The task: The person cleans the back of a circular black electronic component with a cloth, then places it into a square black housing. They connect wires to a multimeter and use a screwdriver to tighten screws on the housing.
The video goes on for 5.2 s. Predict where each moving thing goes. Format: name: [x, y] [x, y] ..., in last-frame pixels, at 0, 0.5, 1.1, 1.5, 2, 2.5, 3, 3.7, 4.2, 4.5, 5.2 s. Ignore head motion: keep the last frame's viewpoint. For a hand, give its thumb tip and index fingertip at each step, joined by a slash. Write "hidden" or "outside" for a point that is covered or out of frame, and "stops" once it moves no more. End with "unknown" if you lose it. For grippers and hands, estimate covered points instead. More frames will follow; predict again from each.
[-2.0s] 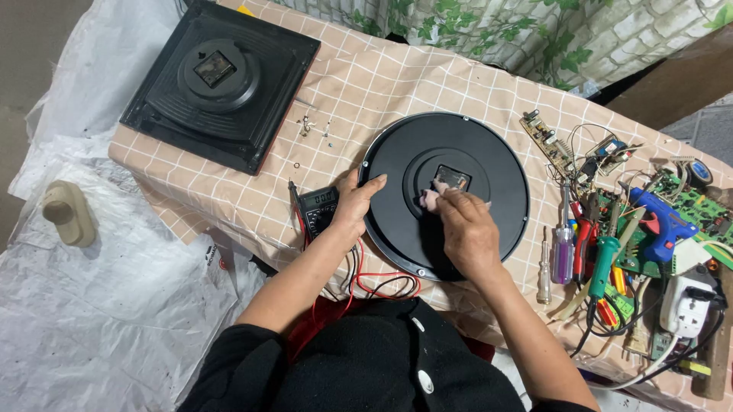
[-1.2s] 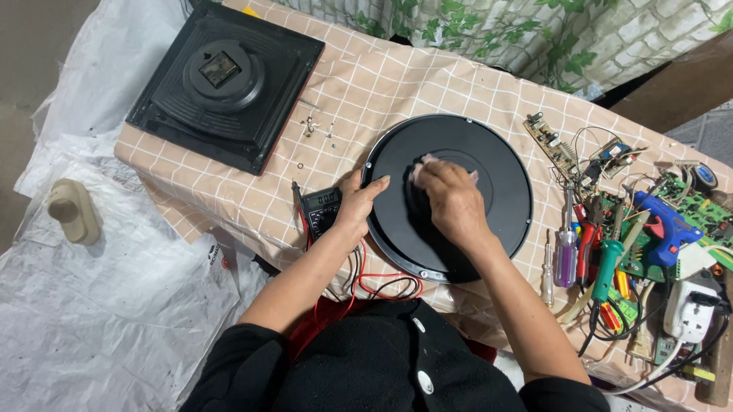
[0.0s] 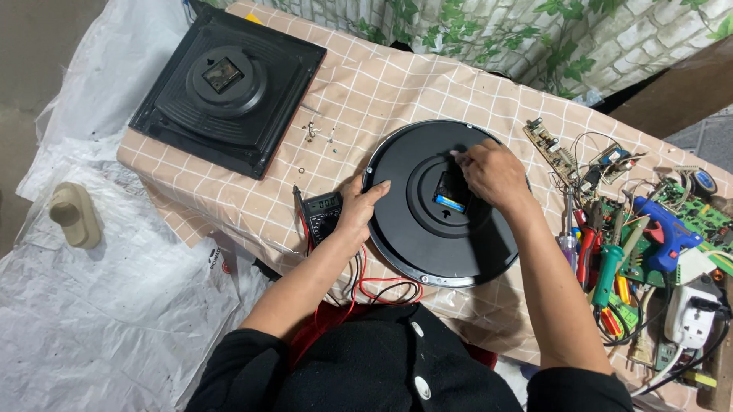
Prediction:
small mauve cloth: [462, 158] [480, 199] [416, 225] [438, 158] [421, 181] [444, 224] [463, 228] [410, 165] [461, 152] [487, 181] [477, 217]
right hand: [473, 163]/[467, 162] [487, 211]/[487, 206] [426, 231]/[417, 221] [437, 161]/[441, 154] [404, 203]/[403, 191] [435, 243]/[428, 237] [472, 238]/[464, 236] [414, 171]/[417, 168] [467, 155]/[459, 152] [492, 174]/[486, 170] [479, 223]/[485, 224]

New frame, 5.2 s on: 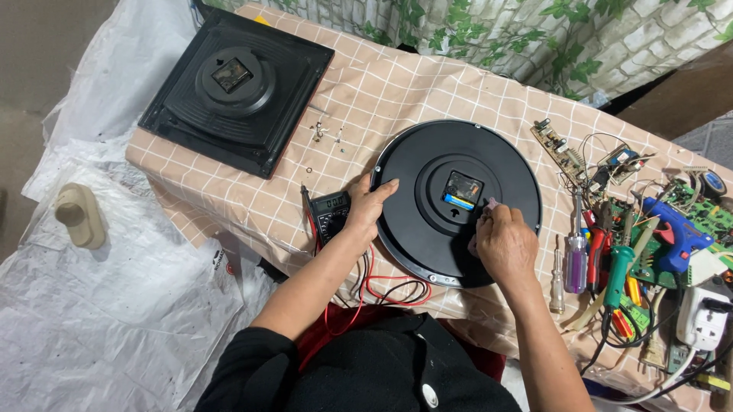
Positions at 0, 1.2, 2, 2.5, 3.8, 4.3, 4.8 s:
small mauve cloth: [486, 217] [413, 218] [514, 200] [507, 193] [456, 152] [389, 153] [469, 133]
left hand: [397, 184]/[383, 177] [393, 175]/[378, 174] [399, 175]/[389, 173] [400, 177]/[392, 177] [377, 170]/[380, 174] [384, 152]/[372, 165] [395, 176]/[383, 172]
right hand: [487, 223]/[494, 224] [419, 225]/[421, 217] [524, 207]/[521, 197] [507, 206]/[507, 196] [410, 163]/[414, 166] [384, 153]/[389, 152] [475, 131]/[478, 128]

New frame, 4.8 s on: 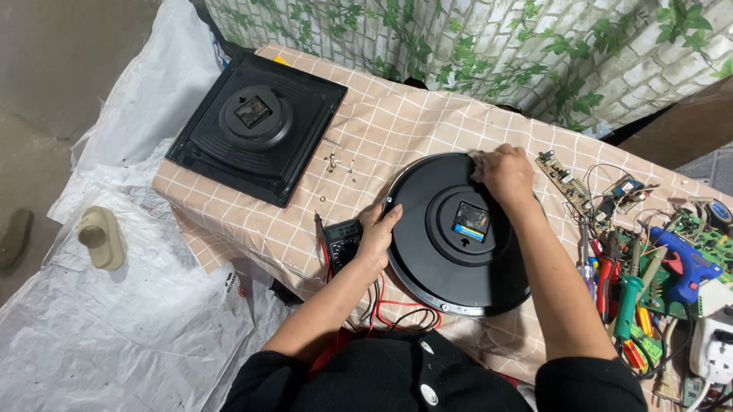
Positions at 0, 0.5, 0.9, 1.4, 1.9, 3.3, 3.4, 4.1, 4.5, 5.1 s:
round black wall clock: [464, 233] [468, 233] [468, 232] [470, 233] [470, 232] [468, 232] [469, 234] [477, 220] [484, 219] [461, 212]
small mauve cloth: [478, 165] [530, 202] [531, 253] [453, 277] [402, 220] [603, 275] stops
left hand: [407, 206]/[395, 202] [410, 204]/[401, 199] [406, 205]/[403, 204] [385, 203]/[391, 209] [382, 190]/[383, 201] [403, 206]/[400, 210] [405, 205]/[401, 209] [426, 206]/[413, 192] [420, 213]/[409, 188] [403, 190]/[395, 186]
right hand: [483, 162]/[486, 159] [536, 203]/[537, 202] [533, 256]/[536, 253] [453, 282]/[452, 280] [397, 218]/[396, 212] [537, 251]/[552, 238] [532, 247]/[550, 236] [541, 231]/[566, 220] [556, 231]/[581, 213] [517, 212]/[536, 206]

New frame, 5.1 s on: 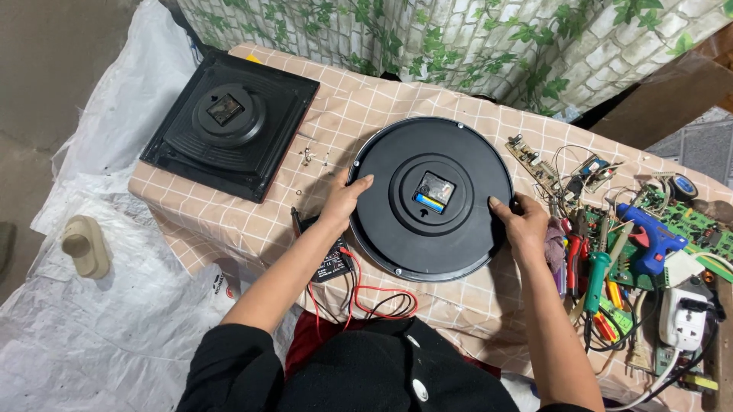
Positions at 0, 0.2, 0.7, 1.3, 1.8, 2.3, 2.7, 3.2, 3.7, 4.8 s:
left hand: [372, 179]/[365, 176] [369, 179]/[360, 178] [367, 178]/[358, 183] [372, 187]/[353, 190] [372, 193]/[354, 185] [369, 198]/[351, 169] [370, 185]/[354, 172] [376, 177]/[362, 162] [377, 190]/[355, 159] [368, 190]/[351, 167]
right hand: [485, 196]/[505, 190] [486, 198]/[506, 193] [489, 200]/[509, 196] [503, 196]/[507, 195] [493, 199]/[508, 196] [493, 196]/[509, 195] [491, 192]/[503, 191] [491, 194]/[504, 191] [500, 198]/[511, 191] [508, 202]/[525, 182]

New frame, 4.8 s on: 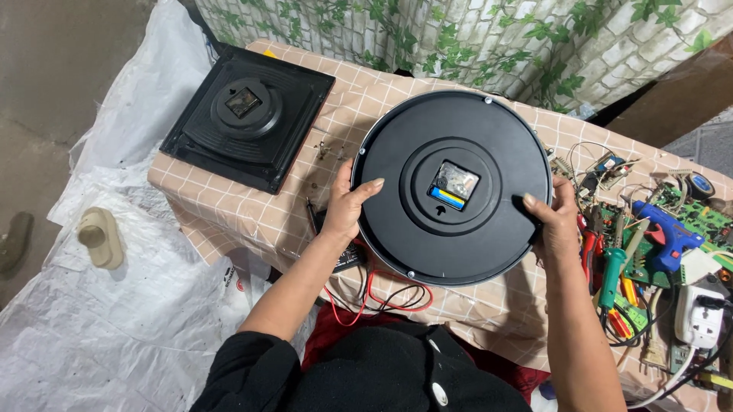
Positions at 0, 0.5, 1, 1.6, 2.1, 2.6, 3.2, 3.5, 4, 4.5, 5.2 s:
round black wall clock: [452, 188] [425, 187] [443, 157] [466, 150] [461, 155] [421, 143] [375, 134] [325, 122] [293, 134] [308, 147] [288, 143]
square black wall clock: [249, 116] [249, 116] [249, 116] [249, 116] [248, 116] [238, 108] [218, 90] [171, 63] [178, 81] [173, 86] [279, 120]
left hand: [385, 182]/[368, 158] [350, 158]/[341, 146] [214, 160]/[214, 162] [231, 177]/[233, 185] [226, 172]/[209, 170] [195, 131]/[209, 151] [177, 110]/[187, 114] [121, 112]/[133, 105] [119, 144]/[129, 134] [113, 143]/[121, 134] [213, 174]/[223, 161]
right hand: [525, 195]/[542, 176] [485, 215]/[502, 193] [507, 200]/[513, 174] [521, 194]/[531, 178] [512, 193]/[535, 176] [466, 162]/[485, 146] [415, 140]/[432, 126] [365, 125]/[373, 118] [310, 126]/[324, 115] [324, 135]/[343, 127] [358, 132]/[362, 132]

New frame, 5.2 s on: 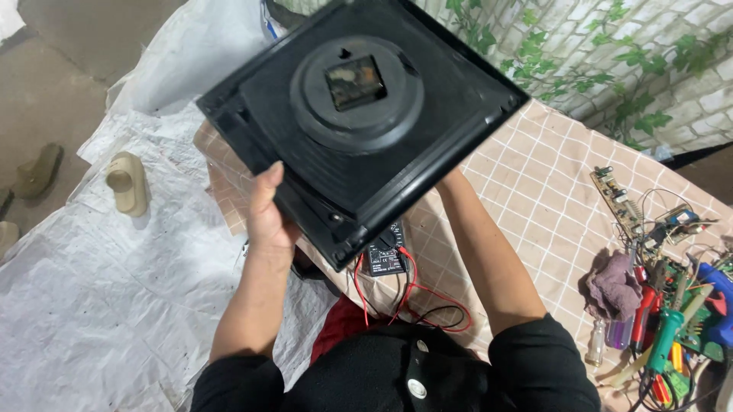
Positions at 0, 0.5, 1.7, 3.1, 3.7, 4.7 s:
round black wall clock: [340, 129] [326, 123] stops
square black wall clock: [360, 118] [454, 170] [523, 220] [506, 223] [493, 222] [496, 221]
left hand: [280, 164]/[290, 150] [389, 205]/[392, 189] [448, 253]/[445, 222] [417, 183]/[412, 171] [412, 173]/[400, 166] [420, 173]/[397, 171]
right hand: [422, 136]/[425, 135] [649, 226]/[589, 189] [626, 265]/[635, 258] [618, 272]/[625, 266] [588, 266]/[608, 263] [592, 269]/[606, 260]

